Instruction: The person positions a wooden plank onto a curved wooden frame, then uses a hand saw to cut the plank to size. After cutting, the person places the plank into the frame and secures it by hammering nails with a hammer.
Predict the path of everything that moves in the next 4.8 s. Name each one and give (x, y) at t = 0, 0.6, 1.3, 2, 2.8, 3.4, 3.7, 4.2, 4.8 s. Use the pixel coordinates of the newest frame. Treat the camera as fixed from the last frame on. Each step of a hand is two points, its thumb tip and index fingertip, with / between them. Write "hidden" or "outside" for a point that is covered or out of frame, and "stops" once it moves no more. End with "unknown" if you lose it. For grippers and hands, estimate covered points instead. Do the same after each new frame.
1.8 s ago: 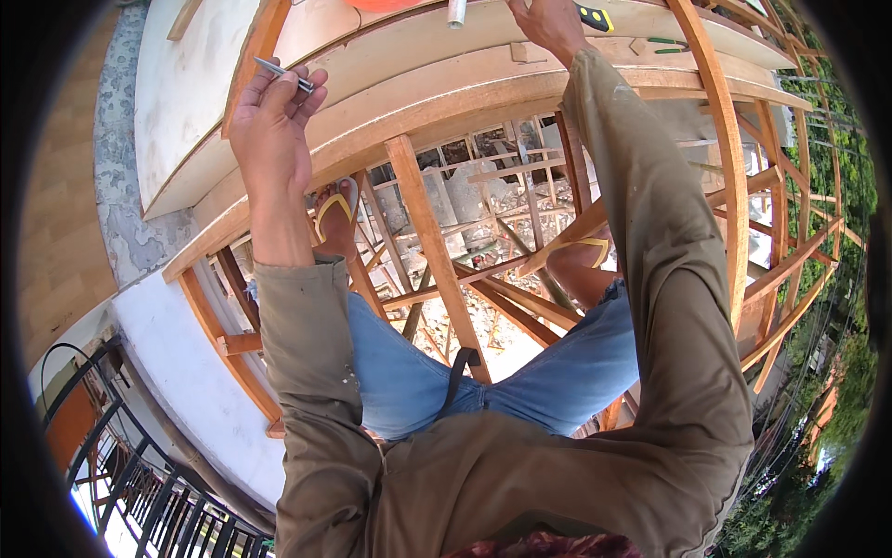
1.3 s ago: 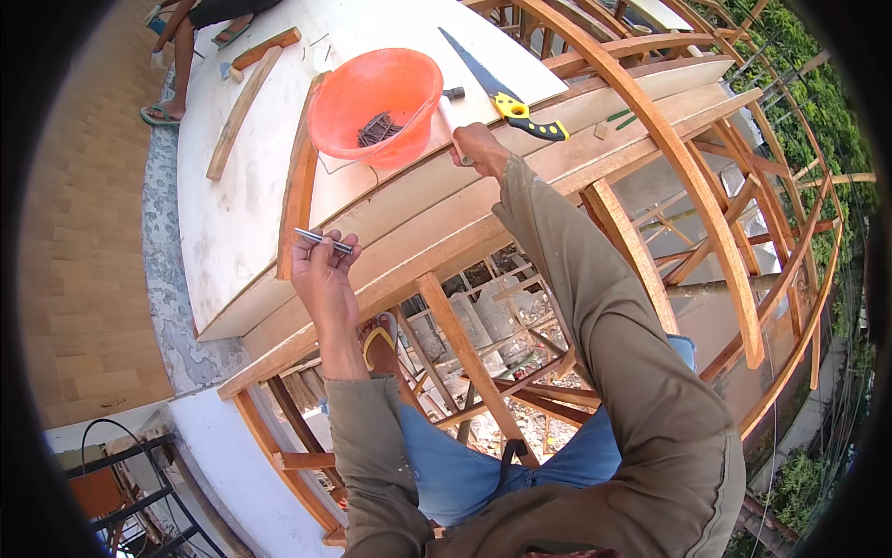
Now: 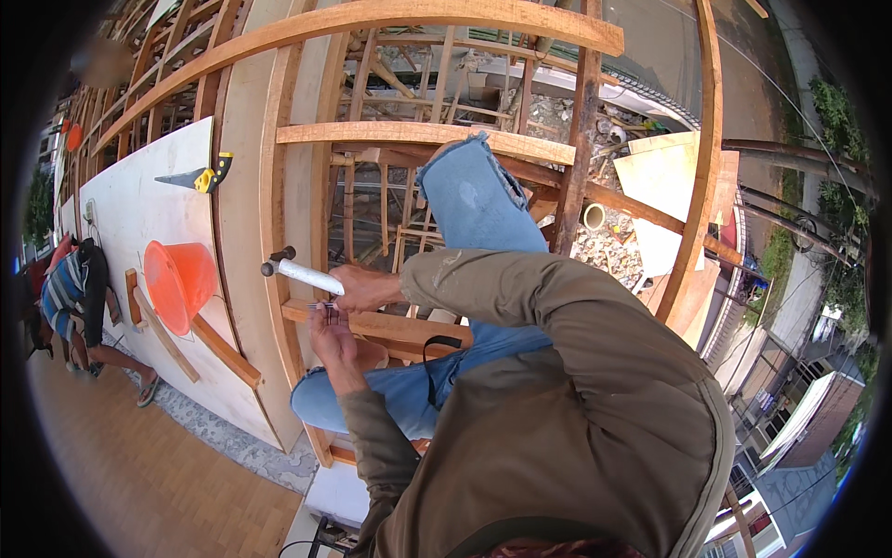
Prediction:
hammer with white handle: (304, 275) (495, 129) (653, 205) (647, 211) (680, 219) (640, 206) (648, 209) (649, 211) (626, 196)
bunch of metal nails: (330, 311) (407, 186) hidden hidden hidden hidden hidden hidden hidden
single metal nail: hidden (474, 174) (602, 148) (588, 162) (587, 166) (590, 164) (593, 166) hidden hidden
left hand: (317, 305)/(317, 302) (427, 185)/(429, 168) (601, 156)/(595, 150) (588, 162)/(583, 157) (586, 166)/(580, 161) (586, 165)/(581, 161) (591, 165)/(584, 160) (530, 172)/(522, 140) (518, 162)/(517, 151)
right hand: (339, 307)/(339, 297) (492, 199)/(503, 184) (636, 230)/(640, 220) (637, 231)/(646, 219) (673, 223)/(681, 218) (648, 220)/(652, 210) (647, 222)/(649, 211) (643, 224)/(653, 212) (615, 228)/(634, 201)

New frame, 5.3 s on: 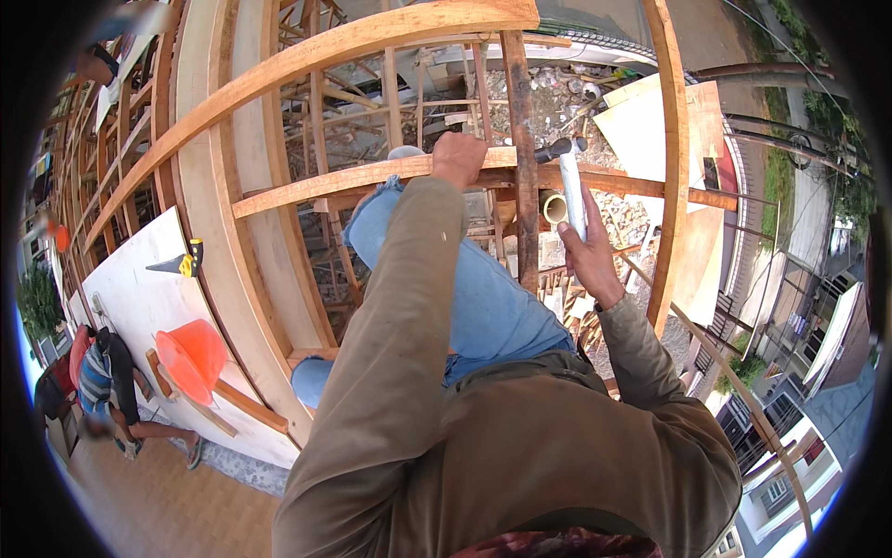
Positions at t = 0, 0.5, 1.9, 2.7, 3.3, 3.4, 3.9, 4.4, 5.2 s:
hammer with white handle: (571, 184) (606, 186) (601, 202) (622, 197) (620, 186) (664, 178) (631, 189) (712, 210) (598, 146)
right hand: (563, 226)/(582, 184) (591, 215)/(613, 184) (594, 225)/(607, 200) (614, 212)/(623, 190) (626, 200)/(627, 176) (661, 194)/(666, 174) (614, 198)/(621, 181) (698, 202)/(700, 196) (571, 145)/(574, 146)

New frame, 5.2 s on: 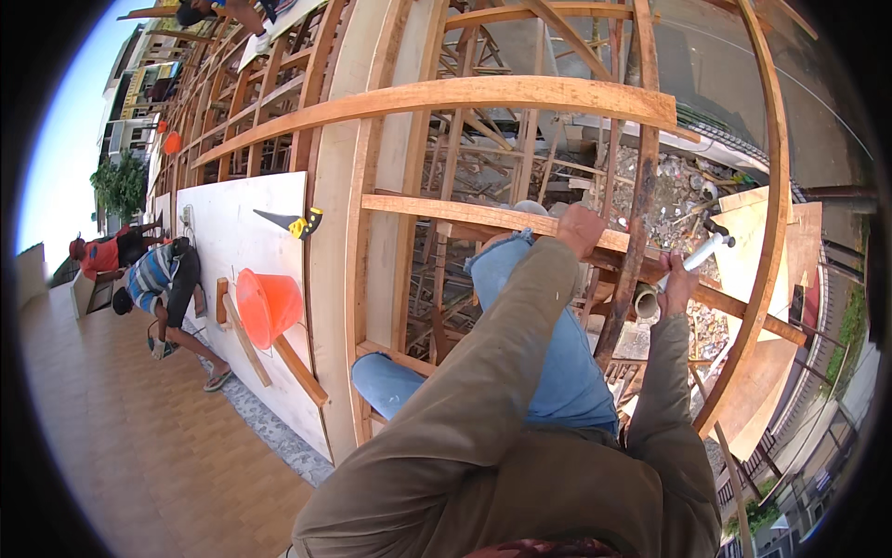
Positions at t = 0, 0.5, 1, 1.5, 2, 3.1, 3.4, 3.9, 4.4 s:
hammer with white handle: (698, 257) (695, 245) (720, 279) (746, 293) (715, 302) (768, 343) (711, 307) (701, 303) (769, 328)
right hand: (675, 250)/(678, 251) (675, 244)/(681, 242) (710, 289)/(706, 286) (747, 305)/(745, 290) (702, 308)/(707, 294) (755, 336)/(762, 331) (695, 317)/(700, 304) (704, 321)/(705, 309) (761, 334)/(766, 323)

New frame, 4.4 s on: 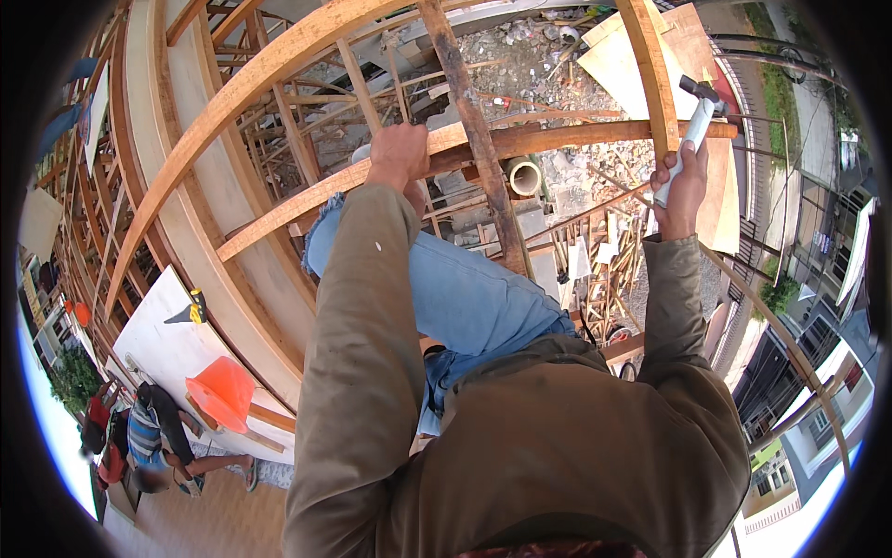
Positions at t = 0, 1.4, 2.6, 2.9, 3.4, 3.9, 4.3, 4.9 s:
hammer with white handle: (691, 137) (695, 137) (567, 154) (730, 165) (633, 132) (589, 156) (659, 146) (756, 158)
right hand: (685, 148)/(684, 132) (687, 148)/(687, 132) (576, 167)/(575, 144) (697, 151)/(702, 145) (638, 148)/(631, 137) (572, 166)/(564, 158) (634, 148)/(627, 146) (726, 149)/(715, 145)

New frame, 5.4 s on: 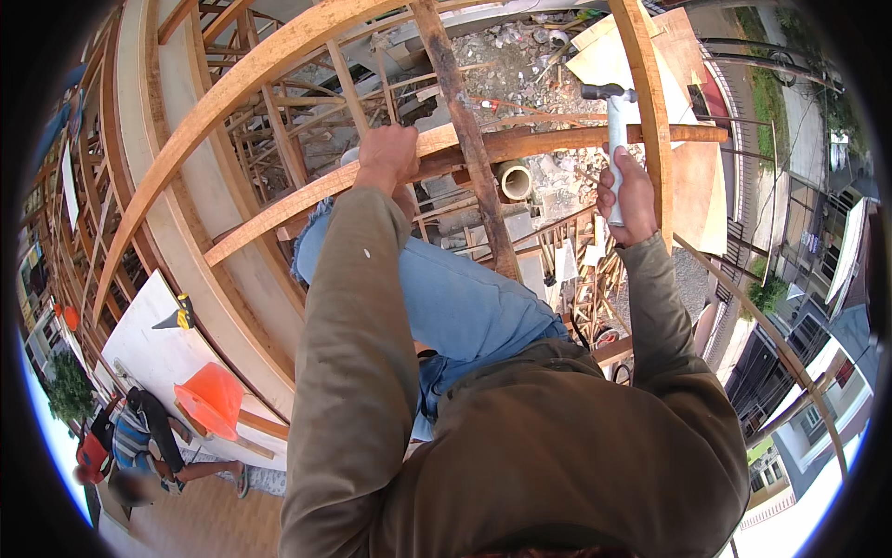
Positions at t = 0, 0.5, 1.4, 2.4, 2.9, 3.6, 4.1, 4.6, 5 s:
hammer with white handle: (617, 137) (596, 150) (680, 124) (531, 159) (745, 155) (750, 159) (574, 144) (572, 153) (733, 176)
right hand: (626, 148)/(613, 151) (572, 162)/(563, 170) (674, 136)/(657, 135) (582, 158)/(573, 169) (710, 141)/(697, 145) (708, 138)/(694, 136) (588, 162)/(578, 172) (548, 173)/(541, 183) (682, 146)/(668, 148)

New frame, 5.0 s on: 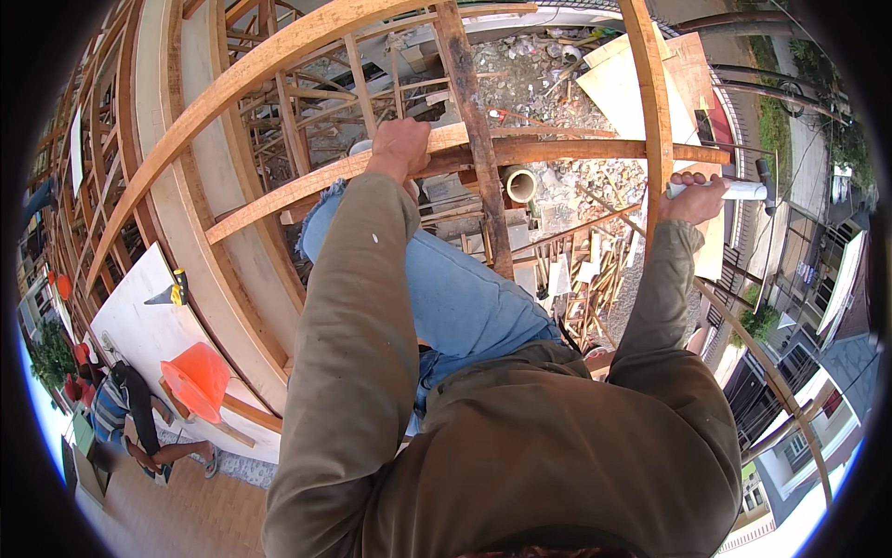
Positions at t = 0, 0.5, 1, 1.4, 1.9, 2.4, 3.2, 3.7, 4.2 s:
hammer with white handle: (730, 191) (672, 179) (523, 173) (523, 171) (573, 154) (481, 88) (248, 250) (235, 243) (344, 122)
left hand: (424, 157)/(415, 140) (425, 159)/(416, 141) (421, 156)/(415, 141) (421, 158)/(416, 139) (431, 158)/(424, 138) (294, 239)/(293, 245) (317, 340)/(332, 353) stops
right hand: (682, 160)/(669, 162) (666, 174)/(652, 172) (608, 170)/(599, 178) (575, 163)/(568, 173) (569, 164)/(562, 176) (482, 121)/(490, 126) (250, 239)/(241, 229) (245, 237)/(239, 221) (365, 145)/(385, 136)

